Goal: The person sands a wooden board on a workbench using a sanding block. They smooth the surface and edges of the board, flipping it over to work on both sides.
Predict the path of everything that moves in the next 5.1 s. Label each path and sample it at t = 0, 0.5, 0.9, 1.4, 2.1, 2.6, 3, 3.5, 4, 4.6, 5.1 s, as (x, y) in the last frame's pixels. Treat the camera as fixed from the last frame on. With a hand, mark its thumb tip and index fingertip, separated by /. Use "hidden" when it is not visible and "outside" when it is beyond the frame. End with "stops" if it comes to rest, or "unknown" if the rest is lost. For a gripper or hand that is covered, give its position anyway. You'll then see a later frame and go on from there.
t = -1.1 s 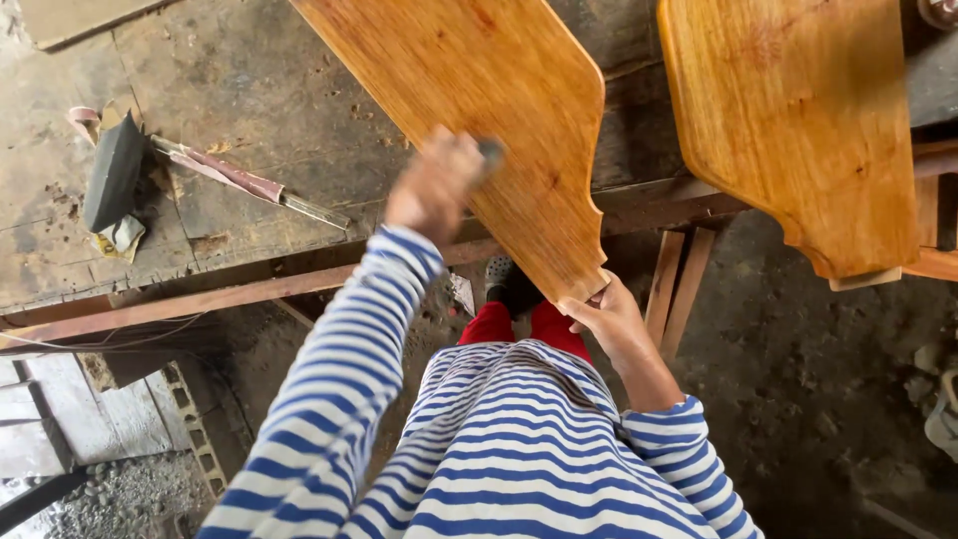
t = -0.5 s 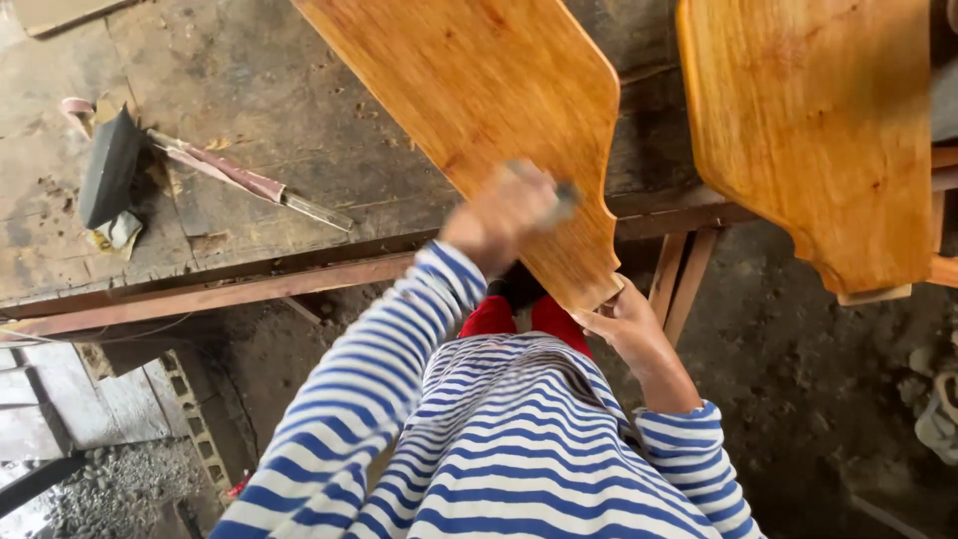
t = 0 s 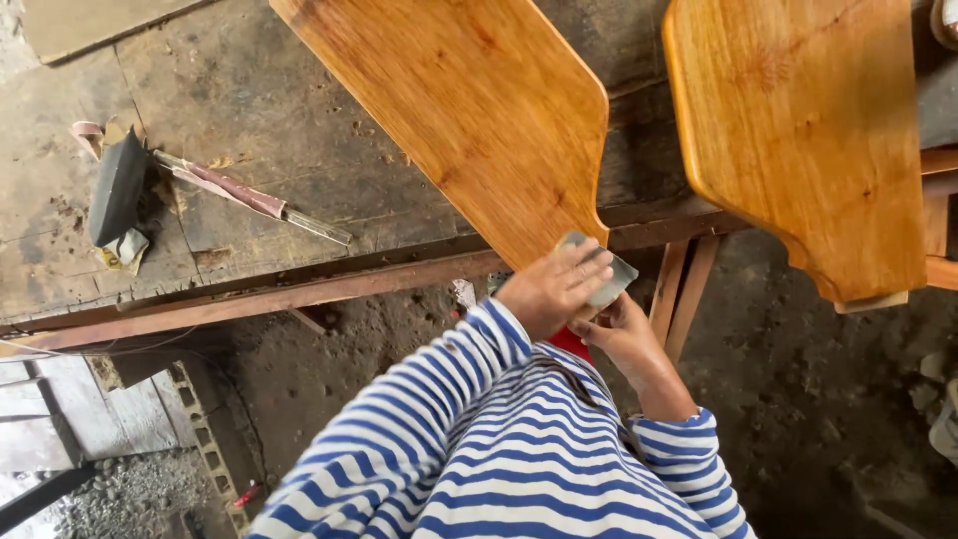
shaped varnished wooden board: (476, 97) (478, 106) (485, 117) (492, 121) (467, 128) (476, 120) (479, 113) (489, 101) (510, 95) (490, 84) (490, 79)
small folded gray sandpaper piece: (602, 273) (553, 216) (411, 89) (484, 141) (559, 252) (548, 228) (508, 231) (500, 225) (402, 87) (344, 14) (442, 132)
left hand: (595, 282)/(618, 259) (521, 229)/(544, 191) (410, 128)/(421, 89) (454, 158)/(460, 124) (564, 236)/(571, 246) (513, 250)/(517, 248) (551, 306)/(532, 316) (588, 302)/(582, 284) (579, 311)/(581, 283) (547, 308)/(562, 269) (542, 311)/(561, 281)
right hand: (569, 325)/(587, 283) (569, 326)/(588, 285) (566, 324)/(577, 292) (565, 325)/(582, 296) (577, 271)/(598, 235) (562, 214)/(569, 217) (513, 247)/(495, 223) (507, 244)/(483, 214) (408, 118)/(389, 79) (346, 30)/(327, 8) (442, 157)/(420, 136)

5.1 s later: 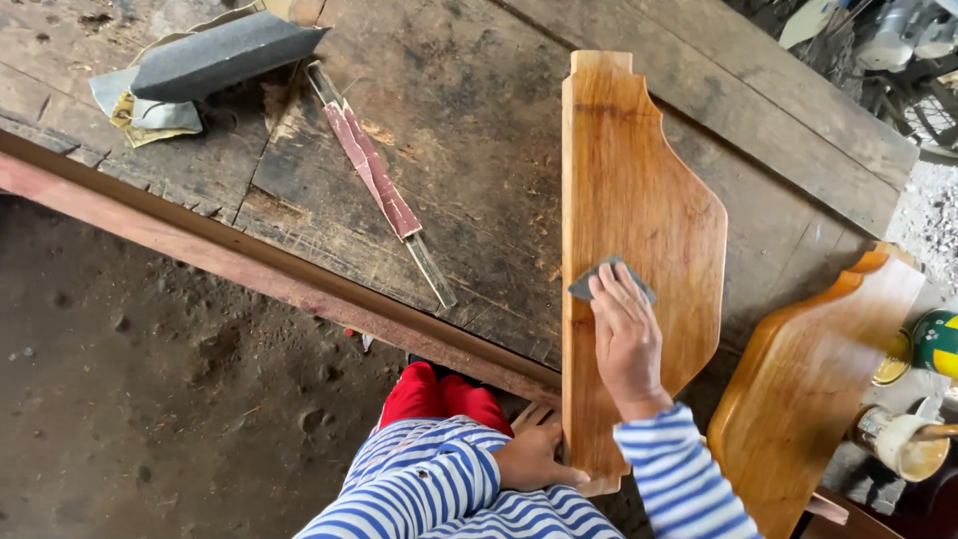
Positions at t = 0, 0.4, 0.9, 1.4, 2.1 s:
shaped varnished wooden board: (639, 255) (640, 263) (625, 274) (635, 271) (635, 271)
small folded gray sandpaper piece: (609, 284) (616, 120) (642, 454) (514, 314) (419, 181)
left hand: (587, 477)/(584, 440) (590, 474)/(589, 431) (576, 465)/(539, 446) (491, 311)/(494, 316) (392, 241)/(377, 211)
right hand: (595, 302)/(593, 275) (602, 145)/(598, 118) (661, 453)/(646, 441) (641, 327)/(678, 293) (552, 398)/(606, 362)

